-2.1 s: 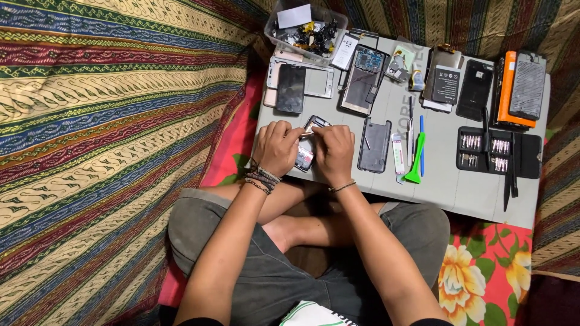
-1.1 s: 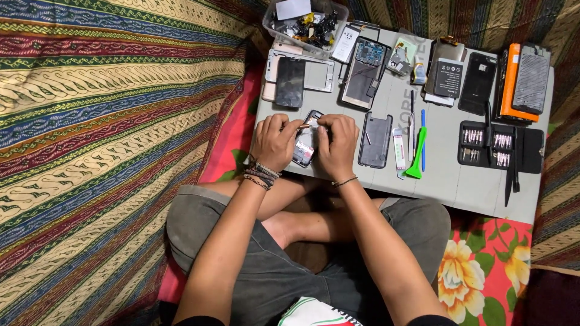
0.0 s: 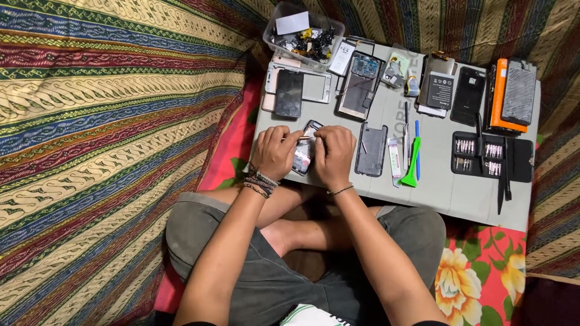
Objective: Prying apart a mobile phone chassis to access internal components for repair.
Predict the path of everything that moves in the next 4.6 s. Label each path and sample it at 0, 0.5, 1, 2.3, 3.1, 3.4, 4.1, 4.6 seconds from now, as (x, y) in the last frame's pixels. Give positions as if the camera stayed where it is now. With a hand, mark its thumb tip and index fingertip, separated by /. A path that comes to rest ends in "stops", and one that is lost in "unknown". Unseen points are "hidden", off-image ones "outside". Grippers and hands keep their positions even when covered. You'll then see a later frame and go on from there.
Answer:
small gold screwdriver: (307, 138) (297, 143) (310, 143) (299, 149) (302, 149) (302, 149) (299, 151) (304, 148)
left hand: (295, 139)/(303, 131) (295, 144)/(297, 131) (293, 165)/(282, 151) (290, 165)/(285, 153) (290, 164)/(285, 154) (290, 164)/(285, 154) (290, 164)/(283, 153) (298, 167)/(283, 153)
right hand: (318, 137)/(314, 136) (299, 140)/(297, 136) (298, 149)/(302, 153) (290, 159)/(290, 153) (290, 157)/(291, 152) (289, 157)/(290, 153) (292, 159)/(299, 137) (296, 156)/(304, 145)

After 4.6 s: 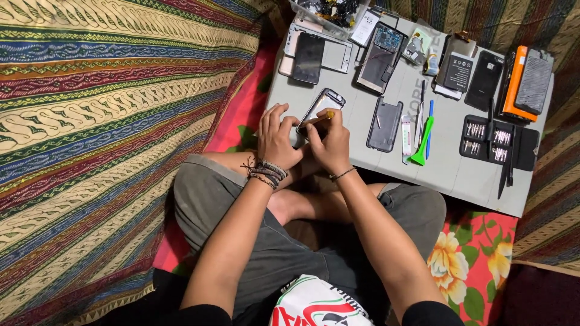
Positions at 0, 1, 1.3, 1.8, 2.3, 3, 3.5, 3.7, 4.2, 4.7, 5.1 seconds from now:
black phone with open back: (318, 113) (324, 107) (329, 102) (330, 103) (330, 101) (329, 102) (322, 113) (322, 113) (324, 114) (312, 110) (307, 108)
small gold screwdriver: (320, 118) (308, 118) hidden hidden hidden hidden (317, 123) (320, 124) (350, 110) (348, 101) (340, 101)
left hand: (308, 139)/(296, 123) (303, 137)/(296, 124) (308, 142)/(292, 124) (305, 143)/(293, 122) (309, 144)/(296, 123) (309, 141)/(298, 121) (309, 142)/(297, 124) (308, 138)/(299, 123) (321, 140)/(302, 113) (304, 140)/(291, 113) (292, 125)/(288, 109)
right hand: (310, 126)/(320, 115) (307, 125)/(309, 105) (297, 118)/(302, 112) (298, 125)/(304, 123) (301, 120)/(301, 116) (311, 124)/(309, 118) (325, 126)/(324, 117) (327, 127)/(326, 119) (351, 125)/(346, 115) (336, 124)/(341, 105) (332, 126)/(335, 109)

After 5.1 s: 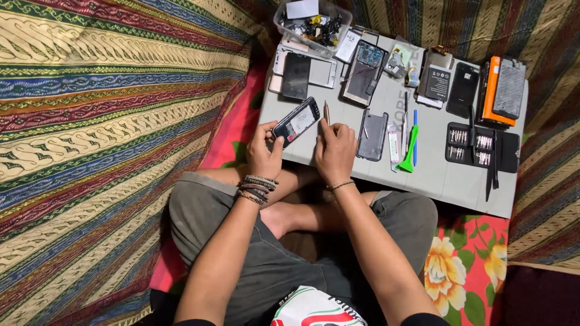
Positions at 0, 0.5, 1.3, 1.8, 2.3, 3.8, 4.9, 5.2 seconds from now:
black phone with open back: (295, 122) (295, 123) (302, 117) (301, 117) (305, 120) stops
small gold screwdriver: (326, 114) (325, 116) (315, 120) (311, 125) stops
left hand: (281, 139)/(277, 124) (280, 138)/(278, 127) (295, 134)/(296, 126) (294, 137)/(295, 129) (298, 140)/(303, 132) (301, 144)/(310, 137) stops
right hand: (320, 138)/(322, 122) (319, 138)/(319, 125) (316, 139)/(318, 128) (315, 140)/(319, 131) (302, 147)/(302, 142) (312, 151)/(312, 152) (309, 147)/(308, 146) (311, 148)/(309, 146)

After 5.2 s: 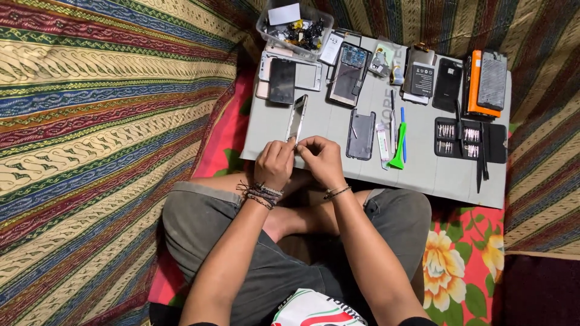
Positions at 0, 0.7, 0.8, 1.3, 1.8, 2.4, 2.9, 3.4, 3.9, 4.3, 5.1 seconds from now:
black phone with open back: (296, 120) (292, 120) (291, 120) (293, 117) (296, 118) (296, 118) (296, 119) (295, 119) (288, 117) (284, 117) (287, 124)
left hand: (290, 144)/(296, 137) (290, 144)/(295, 137) (290, 143)/(294, 136) (293, 144)/(293, 136) (293, 143)/(294, 137) (292, 143)/(290, 140) (294, 144)/(290, 141) (294, 146)/(290, 141) (287, 142)/(282, 140) (276, 139)/(276, 136) (263, 133)/(266, 131)
right hand: (301, 150)/(299, 148) (303, 147)/(299, 147) (301, 148)/(298, 146) (299, 146)/(297, 145) (309, 146)/(309, 146) (361, 134)/(365, 134) (360, 137)/(365, 137) (364, 135)/(365, 133) (356, 133)/(353, 132) (298, 144)/(300, 136) (315, 132)/(319, 111)

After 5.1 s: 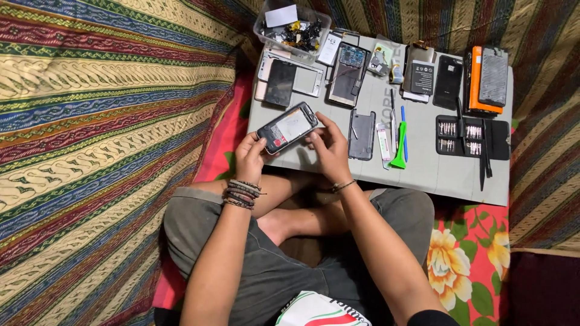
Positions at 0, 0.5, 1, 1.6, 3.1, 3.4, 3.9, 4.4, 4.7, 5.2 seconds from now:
black phone with open back: (286, 128) (292, 137) (282, 139) (272, 158) (277, 141) (281, 141) (284, 144) (285, 146) (284, 146) (284, 141)
flat metal pry tool with white label: (383, 145) (383, 145) (383, 145) (383, 145) (322, 135) (314, 132) (316, 130) (313, 135) (321, 139) (345, 135)
left hand: (262, 137)/(265, 135) (267, 139)/(271, 140) (271, 144)/(269, 126) (249, 138)/(278, 146) (260, 122)/(264, 110) (270, 124)/(271, 103) (276, 134)/(278, 109) (282, 138)/(280, 112) (277, 135)/(278, 107) (266, 129)/(282, 117)
right hand: (314, 135)/(317, 113) (308, 147)/(313, 117) (297, 158)/(304, 131) (374, 150)/(380, 145) (312, 134)/(321, 131) (308, 135)/(305, 126) (296, 134)/(300, 126) (293, 134)/(292, 127) (303, 137)/(303, 129) (329, 130)/(326, 122)

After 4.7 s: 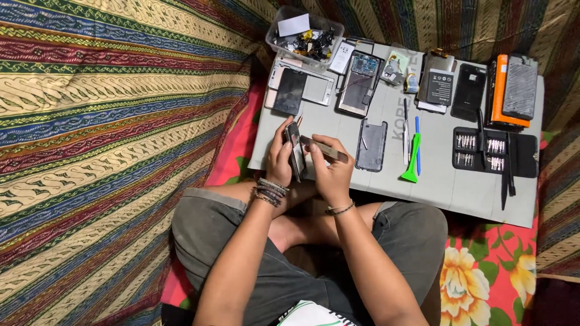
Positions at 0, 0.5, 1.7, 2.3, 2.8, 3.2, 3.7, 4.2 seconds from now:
black phone with open back: (295, 152) (296, 147) (308, 188) (308, 199) (307, 199) (309, 201) (305, 213) (302, 209)
flat metal pry tool with white label: (325, 149) (349, 146) (365, 217) (387, 190) (390, 208) (390, 214) (371, 173) (365, 172)
left hand: (288, 141)/(291, 114) (278, 134)/(295, 124) (299, 186)/(310, 169) (291, 193)/(310, 171) (291, 207)/(322, 181) (292, 211)/(321, 188) (292, 196)/(324, 190) (280, 176)/(320, 188)
right hand: (314, 145)/(314, 137) (339, 139)/(337, 131) (337, 182)/(335, 179) (365, 181)/(359, 172) (353, 199)/(346, 193) (352, 204)/(343, 203) (358, 174)/(346, 169) (355, 165)/(345, 159)

